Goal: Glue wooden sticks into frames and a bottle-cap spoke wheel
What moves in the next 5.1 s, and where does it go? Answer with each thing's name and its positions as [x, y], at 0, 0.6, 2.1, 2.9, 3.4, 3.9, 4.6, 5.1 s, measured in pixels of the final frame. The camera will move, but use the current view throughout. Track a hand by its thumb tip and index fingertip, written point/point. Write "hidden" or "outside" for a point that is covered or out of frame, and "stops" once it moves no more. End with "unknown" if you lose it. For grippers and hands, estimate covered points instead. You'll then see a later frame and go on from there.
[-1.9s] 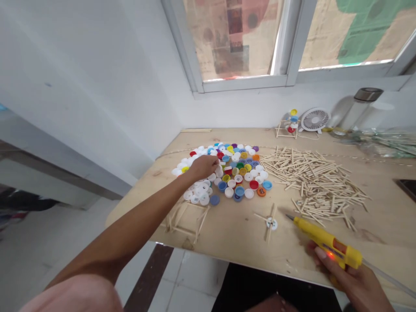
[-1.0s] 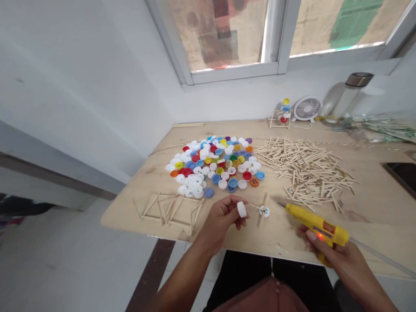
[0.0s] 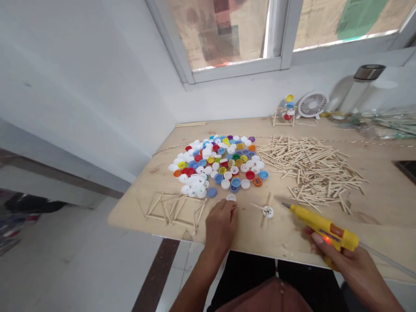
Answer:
white bottle cap: [231, 198] [222, 190] [218, 188] stops
orange bottle cap: hidden hidden hidden hidden [203, 153] [202, 153] [199, 154] [254, 223]
left hand: [233, 209]/[236, 210] [232, 206]/[232, 193] [195, 163]/[192, 160] [206, 157]/[205, 153] [202, 152]/[201, 148] unknown

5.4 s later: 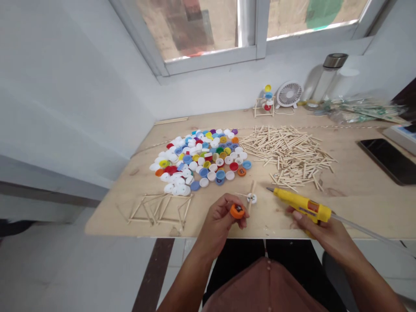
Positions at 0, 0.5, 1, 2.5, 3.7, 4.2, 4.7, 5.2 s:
yellow hot glue gun: [304, 206] [325, 201] [329, 190] [312, 193] stops
orange bottle cap: [237, 211] [255, 233] [264, 243] [270, 245] [275, 256] [259, 243] [265, 250] [252, 230]
left hand: [245, 209]/[240, 208] [264, 234]/[262, 227] [274, 245]/[273, 239] [282, 242]/[273, 227] [285, 254]/[278, 235] [263, 243]/[266, 237] [272, 247]/[268, 227] [251, 230]/[254, 220]
right hand: [293, 211]/[289, 209] [328, 209]/[319, 192] [333, 197]/[327, 187] [276, 247]/[264, 240] [282, 250]/[272, 250] [294, 269]/[281, 266] [268, 258]/[261, 247] [254, 239]/[246, 221]

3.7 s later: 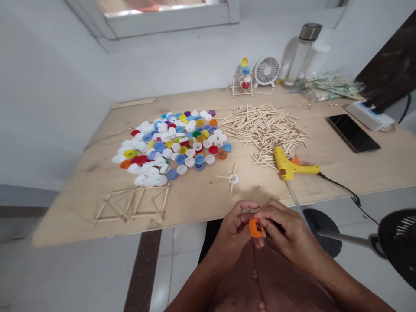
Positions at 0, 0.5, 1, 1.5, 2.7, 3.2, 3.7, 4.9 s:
orange bottle cap: [256, 228] [240, 219] [247, 224] [233, 209] [205, 181] stops
short wooden stick: hidden hidden hidden hidden hidden hidden [240, 139] [250, 255]
left hand: [264, 224]/[259, 208] [244, 218]/[247, 213] [252, 220]/[249, 203] [232, 209]/[235, 199] [199, 181]/[201, 174] [198, 181]/[200, 174] [197, 181]/[201, 175] [248, 263]/[245, 275]
right hand: [262, 221]/[253, 223] [273, 235]/[262, 234] [249, 230]/[243, 222] [235, 217]/[226, 201] [255, 133]/[256, 137] [247, 140]/[248, 143] [246, 139]/[245, 143] [256, 251]/[255, 257]

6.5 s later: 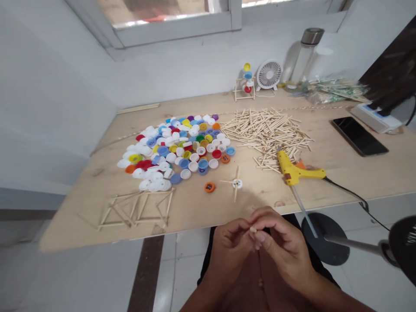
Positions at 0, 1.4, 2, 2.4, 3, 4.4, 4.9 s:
yellow hot glue gun: [296, 172] [296, 172] [296, 172] [296, 172] [291, 170] [299, 161] [299, 160]
short wooden stick: [253, 230] [244, 185] [245, 186] [245, 208] [234, 201] [252, 196] [265, 190]
left hand: [261, 230]/[259, 241] [234, 202]/[238, 192] [230, 202]/[232, 198] [239, 210]/[242, 210] [225, 201]/[227, 207] [242, 194]/[245, 199] [288, 186]/[288, 190]
right hand: [259, 238]/[254, 239] [247, 186]/[246, 190] [249, 188]/[246, 191] [250, 210]/[246, 213] [305, 178]/[300, 165] [299, 172]/[299, 161] [300, 172]/[300, 160]

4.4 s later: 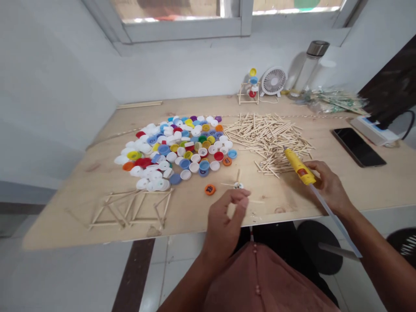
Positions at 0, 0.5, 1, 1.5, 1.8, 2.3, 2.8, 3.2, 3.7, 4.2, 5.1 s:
yellow hot glue gun: [301, 168] [301, 168] [305, 169] [347, 176] [328, 212] [299, 220] [292, 225] [289, 221] stops
short wooden stick: [255, 202] [268, 196] [281, 191] [292, 186] [264, 186] [251, 186] [250, 186] stops
left hand: [245, 199]/[248, 204] [290, 193]/[290, 197] [296, 185]/[297, 188] [284, 184]/[286, 191] [257, 185]/[256, 194] [244, 185]/[244, 195] [242, 182]/[242, 194] [242, 185]/[244, 195] [241, 187]/[243, 198] stops
right hand: [300, 179]/[301, 168] [302, 179]/[302, 168] [300, 181]/[302, 169] [331, 186]/[324, 177] [308, 217]/[300, 203] [285, 226]/[280, 213] [282, 226]/[279, 215] [280, 224]/[278, 214] stops

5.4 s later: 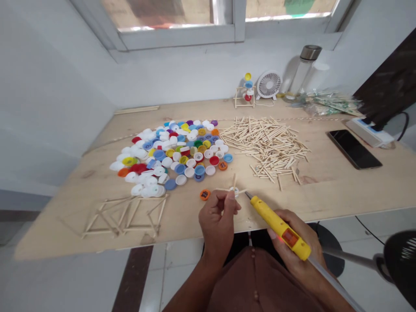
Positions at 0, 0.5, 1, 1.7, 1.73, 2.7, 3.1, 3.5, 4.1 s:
yellow hot glue gun: [281, 228] [286, 223] [285, 226] [321, 185] [321, 184] [331, 173] [324, 175] [328, 178] [328, 178]
short wooden stick: [241, 192] [242, 191] [242, 193] [242, 202] [243, 203] [251, 207] [255, 203] [258, 199] [257, 197]
left hand: [232, 193]/[235, 203] [232, 195]/[235, 205] [231, 194]/[234, 204] [239, 199]/[240, 210] [240, 200]/[241, 210] [248, 200]/[250, 213] [250, 198]/[254, 211] [250, 196]/[254, 208] [248, 203]/[262, 212]
right hand: [272, 231]/[270, 221] [275, 226]/[273, 215] [275, 229]/[272, 219] [321, 191]/[320, 167] [321, 190]/[320, 166] [327, 181]/[326, 155] [328, 182]/[325, 157] [275, 213]/[269, 201] [255, 199]/[256, 201]

